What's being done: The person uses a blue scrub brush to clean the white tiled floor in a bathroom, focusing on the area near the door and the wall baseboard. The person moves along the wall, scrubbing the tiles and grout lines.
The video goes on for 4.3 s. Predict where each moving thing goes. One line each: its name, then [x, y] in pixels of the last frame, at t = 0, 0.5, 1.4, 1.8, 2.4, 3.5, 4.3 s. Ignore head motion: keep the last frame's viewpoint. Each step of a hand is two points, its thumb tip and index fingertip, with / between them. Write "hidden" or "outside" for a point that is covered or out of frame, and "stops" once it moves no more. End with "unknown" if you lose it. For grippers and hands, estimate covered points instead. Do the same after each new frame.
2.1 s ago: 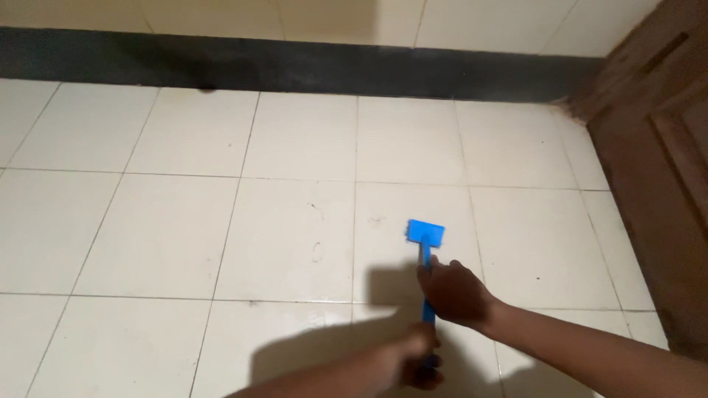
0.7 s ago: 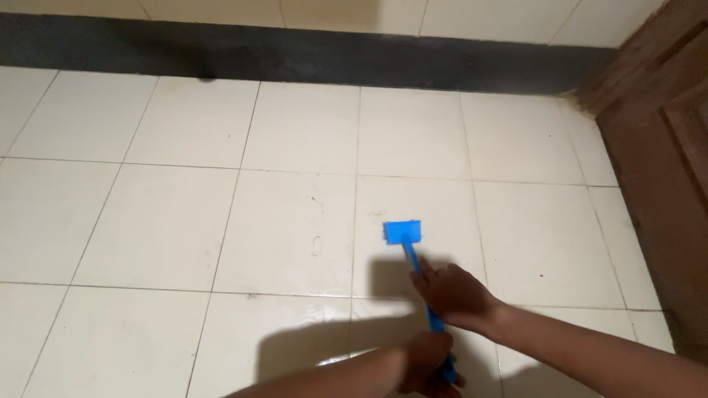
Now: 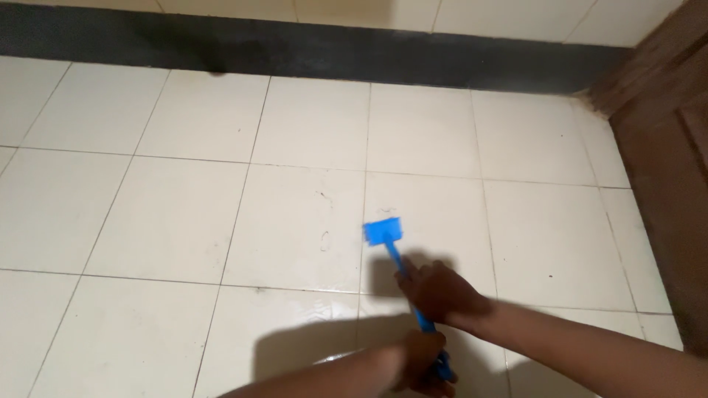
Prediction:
blue long-handled scrub brush: [396, 258] [418, 262] [467, 271] [468, 274] [442, 273] [393, 300] [437, 300]
left hand: [442, 339]/[442, 352] [445, 352]/[446, 364] [460, 362]/[457, 370] [462, 372]/[463, 380] outside outside outside
right hand: [413, 296]/[400, 280] [432, 296]/[421, 276] [474, 309]/[466, 285] [480, 311]/[471, 291] [454, 315]/[441, 291] [420, 336]/[405, 317] [439, 340]/[432, 312]

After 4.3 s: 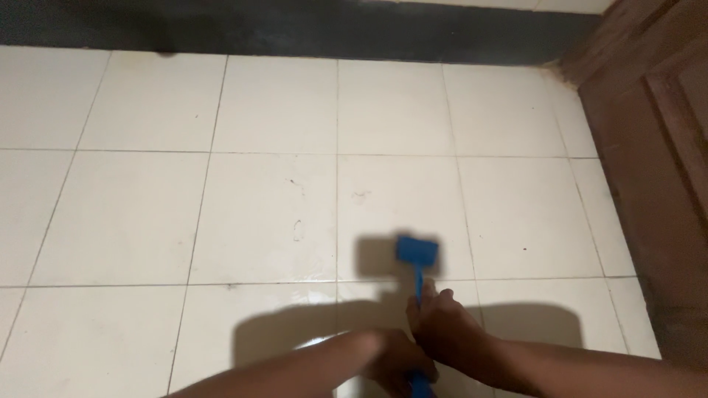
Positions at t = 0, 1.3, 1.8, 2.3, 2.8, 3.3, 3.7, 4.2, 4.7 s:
blue long-handled scrub brush: [419, 281] [442, 292] [411, 299] [393, 297] [427, 238] [363, 204] [340, 206] [373, 198] [402, 195]
left hand: [426, 391]/[421, 382] [442, 393]/[422, 395] unknown
right hand: [423, 321]/[414, 294] [446, 341]/[448, 323] [428, 344]/[426, 324] [412, 344]/[418, 335] [429, 282]/[433, 262] [369, 202]/[361, 207] [332, 209]/[328, 219] [362, 202]/[367, 216] [391, 205]/[396, 217]

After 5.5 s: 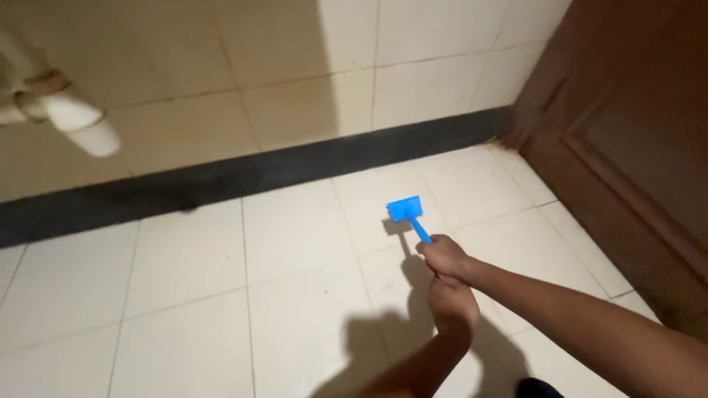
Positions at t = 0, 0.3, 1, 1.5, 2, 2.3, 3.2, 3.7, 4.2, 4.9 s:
blue long-handled scrub brush: [421, 232] [427, 229] [391, 217] [370, 208] [395, 203] [387, 204] [370, 195] [376, 196] [392, 195] [402, 198]
left hand: [452, 269]/[454, 273] [456, 278]/[457, 283] [422, 286]/[416, 289] [391, 247]/[402, 256] [418, 237]/[422, 252] [425, 229]/[418, 238] [380, 221]/[394, 232] [389, 225]/[399, 231] [402, 230]/[411, 236] [414, 238]/[420, 245]
right hand: [420, 246]/[423, 255] [426, 244]/[426, 252] [388, 226]/[393, 239] [371, 221]/[367, 219] [392, 214]/[389, 216] [392, 212]/[390, 219] [374, 209]/[372, 218] [379, 208]/[378, 216] [389, 206]/[390, 215] [400, 207]/[401, 217]

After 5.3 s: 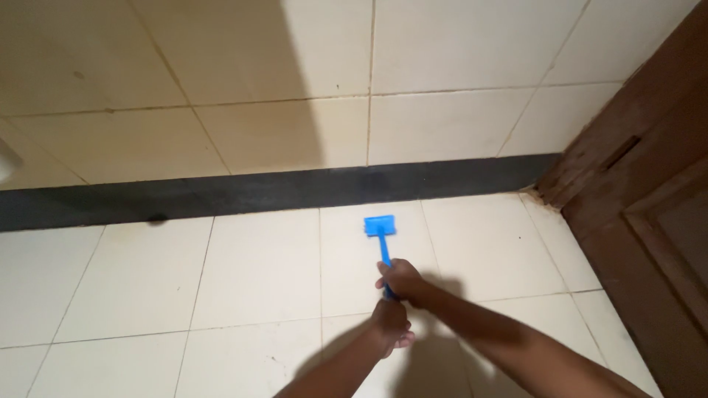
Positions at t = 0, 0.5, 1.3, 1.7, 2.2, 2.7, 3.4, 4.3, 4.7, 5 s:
blue long-handled scrub brush: [385, 253] [397, 243] [415, 248] [419, 251] [400, 251] [386, 253] [361, 255] [355, 267] [350, 281] [348, 284]
left hand: [402, 310]/[406, 306] [420, 297]/[421, 297] [428, 302]/[430, 305] [430, 307]/[433, 308] [418, 313]/[424, 309] [393, 305]/[400, 309] [387, 313]/[393, 316] [371, 318]/[378, 323] [366, 331]/[368, 341] [383, 322]/[387, 342]
right hand: [379, 264]/[382, 276] [392, 253]/[394, 263] [413, 257]/[416, 269] [410, 262]/[414, 274] [398, 264]/[400, 275] [378, 262]/[378, 272] [358, 264]/[360, 270] [348, 277]/[357, 257] [343, 287]/[345, 268] [348, 296]/[343, 277]

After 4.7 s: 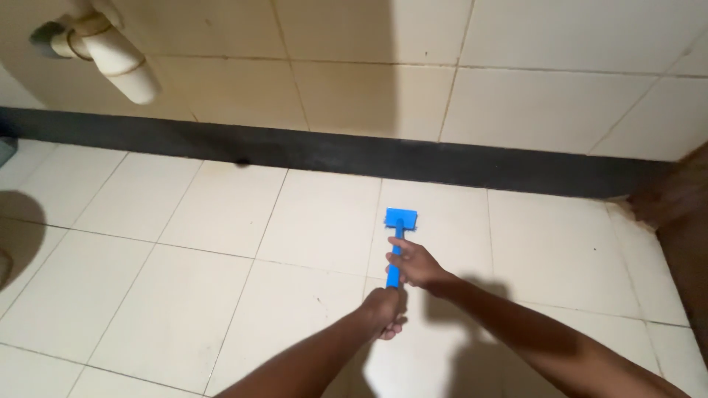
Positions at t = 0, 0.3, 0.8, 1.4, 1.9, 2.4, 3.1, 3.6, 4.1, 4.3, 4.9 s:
blue long-handled scrub brush: [397, 249] [395, 251] [404, 256] [425, 247] [431, 248] [471, 254] [478, 262] [485, 274] [459, 269] [454, 267] [424, 260]
left hand: [404, 298]/[404, 308] [422, 293]/[423, 314] [420, 304]/[400, 306] [428, 314]/[409, 303] [448, 318]/[440, 318] [475, 330]/[472, 332] [475, 329]/[475, 336] [472, 344]/[470, 352] [469, 343]/[472, 357] [462, 348]/[466, 359] [455, 344]/[456, 346]
right hand: [389, 253]/[394, 237] [393, 263]/[391, 245] [402, 258]/[393, 244] [417, 275]/[419, 259] [440, 269]/[438, 259] [471, 278]/[470, 268] [481, 286]/[480, 275] [488, 297]/[487, 288] [473, 292]/[462, 276] [458, 289]/[447, 277] [435, 286]/[429, 278]

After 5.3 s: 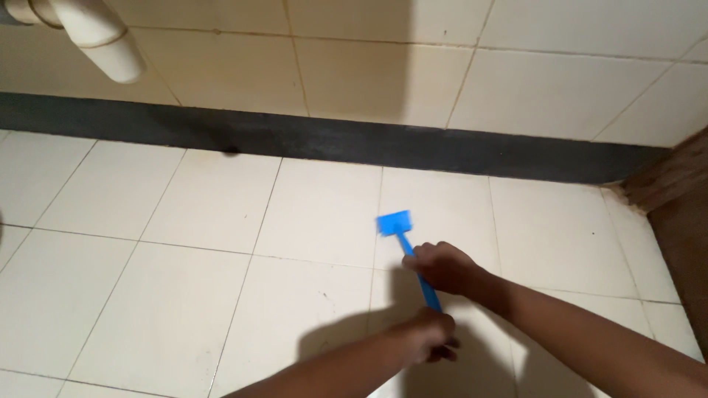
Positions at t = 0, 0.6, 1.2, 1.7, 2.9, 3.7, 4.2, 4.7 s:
blue long-handled scrub brush: [407, 249] [411, 252] [424, 264] [447, 272] [461, 278] [431, 279] [411, 283] [413, 268]
left hand: [450, 326]/[453, 327] [452, 335]/[453, 336] [442, 359]/[440, 359] [439, 362]/[436, 364] [441, 357]/[436, 366] [446, 357]/[431, 378] [445, 360]/[438, 387] [441, 341]/[432, 364]
right hand: [427, 267]/[423, 261] [425, 277]/[419, 271] [430, 295]/[421, 287] [448, 301]/[439, 284] [453, 304]/[448, 293] [434, 308]/[431, 300] [421, 313]/[418, 305] [424, 302]/[417, 292]

